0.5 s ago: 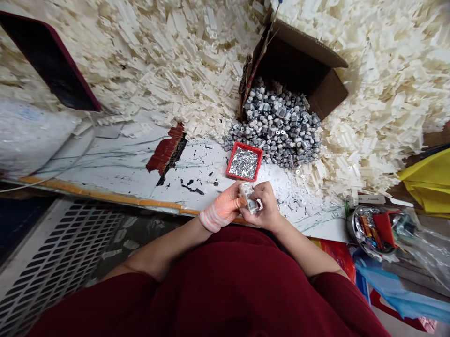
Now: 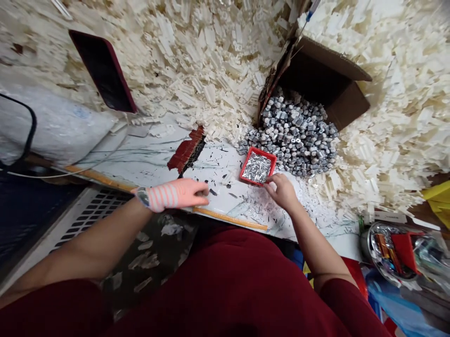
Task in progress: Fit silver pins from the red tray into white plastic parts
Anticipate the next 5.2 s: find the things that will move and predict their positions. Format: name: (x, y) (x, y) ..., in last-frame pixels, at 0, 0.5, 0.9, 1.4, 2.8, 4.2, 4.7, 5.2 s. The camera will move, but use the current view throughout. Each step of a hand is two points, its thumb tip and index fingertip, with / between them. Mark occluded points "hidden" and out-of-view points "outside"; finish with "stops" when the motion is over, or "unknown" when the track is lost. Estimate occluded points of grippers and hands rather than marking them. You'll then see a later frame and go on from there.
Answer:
white plastic part: hidden hidden (231, 173) (248, 184) (251, 193) (250, 199) (252, 202) (255, 204)
pinch of silver pins: hidden hidden hidden (263, 165) (258, 181) (257, 187) stops
left hand: (210, 200)/(207, 197) (233, 182)/(231, 165) (235, 179)/(233, 169) (252, 179)/(250, 176) (256, 188)/(250, 184) (252, 195)/(247, 191) (256, 198)/(249, 194) (259, 198)/(252, 195)
right hand: (264, 184)/(264, 183) (266, 176)/(264, 170) (257, 167)/(252, 166) (263, 165)/(265, 165) (259, 183)/(262, 177) (259, 190)/(258, 192) (260, 187)/(261, 186) (258, 189)/(259, 188)

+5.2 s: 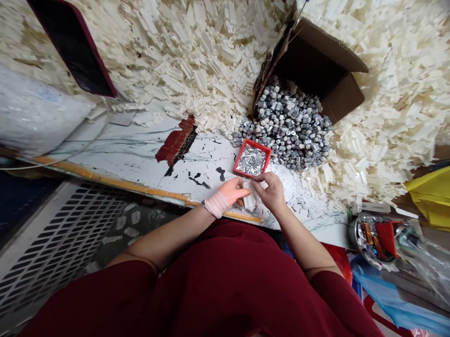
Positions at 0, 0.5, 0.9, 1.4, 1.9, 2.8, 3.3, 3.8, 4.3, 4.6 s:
white plastic part: (249, 197) (248, 196) (248, 197) (253, 201) (258, 206) stops
left hand: (253, 191)/(246, 188) (253, 192)/(248, 188) (253, 193)/(247, 190) (260, 198)/(254, 194) (262, 201)/(257, 197) (265, 206)/(260, 201) (263, 206)/(258, 203) (266, 205)/(259, 200) (267, 202)/(265, 198) (265, 201)/(265, 199)
right hand: (252, 182)/(253, 181) (266, 191)/(266, 192) (274, 209)/(271, 206) (273, 209)/(273, 210) (265, 197)/(264, 198) (273, 202)/(272, 203) (266, 201)/(267, 202) (295, 189)/(295, 190) (274, 190)/(276, 191) (266, 196)/(267, 200)

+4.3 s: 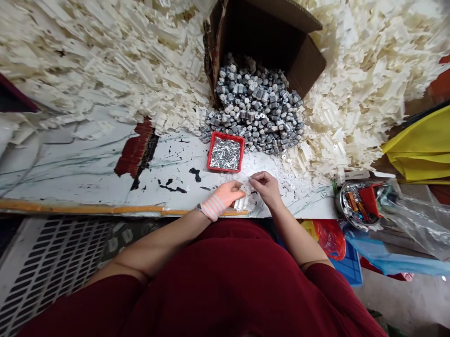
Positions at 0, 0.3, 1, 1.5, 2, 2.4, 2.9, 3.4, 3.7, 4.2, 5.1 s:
white plastic part: (242, 198) (240, 201) (234, 202) (230, 187) (231, 183) (235, 192) (237, 192) (236, 190) (233, 192) (238, 186) (228, 184)
white plastic cover piece: hidden hidden hidden hidden hidden hidden (308, 159) (246, 187) (240, 190) hidden hidden
small grey block: hidden hidden hidden (254, 139) (236, 179) (241, 188) (244, 190) hidden hidden hidden hidden
left hand: (246, 193)/(244, 190) (244, 193)/(244, 191) (238, 198)/(235, 191) (233, 182)/(228, 178) (236, 178)/(231, 175) (241, 185)/(235, 181) (242, 187)/(238, 183) (240, 184)/(234, 180) (236, 187)/(233, 181) (241, 189)/(242, 184) (229, 194)/(228, 179)
right hand: (251, 180)/(254, 180) (245, 188)/(247, 191) (246, 158)/(245, 154) (250, 141)/(249, 140) (240, 180)/(238, 181) (310, 153)/(313, 150) (306, 155)/(310, 155) (250, 191)/(254, 190) (244, 194)/(250, 193) (243, 182)/(248, 191) (226, 201)/(240, 189)

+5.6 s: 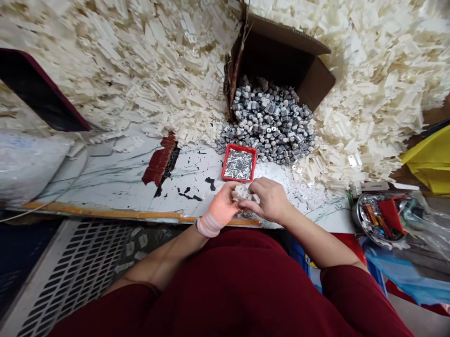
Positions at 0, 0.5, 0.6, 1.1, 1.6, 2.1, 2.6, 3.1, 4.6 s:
bunch of white plastic parts: hidden hidden hidden hidden hidden hidden (144, 98) (181, 133) (196, 157)
left hand: (247, 202)/(242, 188) (245, 201)/(241, 192) (247, 203)/(242, 195) (168, 229)/(176, 216) (184, 210)/(190, 198) (176, 175)/(178, 166) (146, 91)/(121, 85) (169, 128)/(162, 121) (164, 196)/(163, 192)
right hand: (238, 207)/(248, 193) (236, 210)/(237, 195) (236, 210)/(234, 194) (233, 199)/(233, 184) (237, 196)/(234, 190) (250, 189)/(242, 192) unknown

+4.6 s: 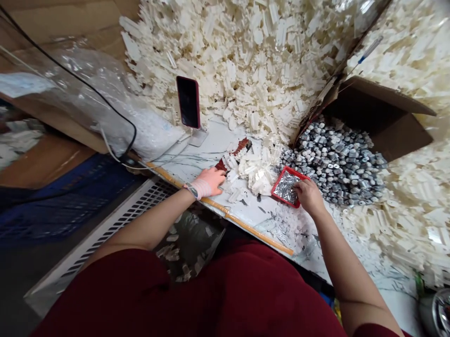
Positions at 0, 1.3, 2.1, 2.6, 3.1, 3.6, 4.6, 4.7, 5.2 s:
white plastic part: hidden (261, 211) (275, 209) (279, 209) (285, 211) (285, 217) (294, 233) (296, 235) (288, 234)
pinch of silver pins: hidden hidden (296, 191) (298, 192) (294, 200) (289, 204) (299, 221) (299, 223) hidden
left hand: (222, 192)/(222, 188) (268, 209)/(269, 205) (282, 208)/(283, 203) (285, 207)/(285, 200) (290, 206)/(286, 204) (290, 212)/(285, 209) (302, 228)/(292, 222) (303, 232)/(293, 224) (297, 231)/(291, 226)
right hand: (297, 187)/(293, 188) (298, 201)/(294, 196) (297, 193)/(296, 189) (299, 192)/(300, 191) (295, 200)/(298, 196) (290, 206)/(290, 206) (300, 221)/(303, 221) (299, 224)/(303, 222) (303, 247)/(302, 247)

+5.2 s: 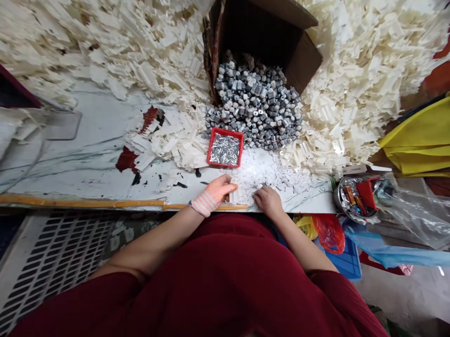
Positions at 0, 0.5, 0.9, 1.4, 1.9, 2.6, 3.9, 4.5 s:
white plastic part: (233, 193) (238, 195) (244, 197) (243, 202) (246, 198) (249, 199) hidden (248, 200)
left hand: (239, 186)/(234, 184) (244, 189)/(238, 187) (248, 193)/(242, 190) (249, 195)/(242, 193) (251, 192)/(245, 189) (253, 193)/(246, 190) unknown
right hand: (255, 195)/(255, 196) (256, 192)/(257, 194) (251, 185)/(250, 188) (248, 191)/(246, 193) (268, 188)/(267, 189) (256, 186)/(255, 188) (257, 184)/(256, 187) (268, 184)/(267, 185)

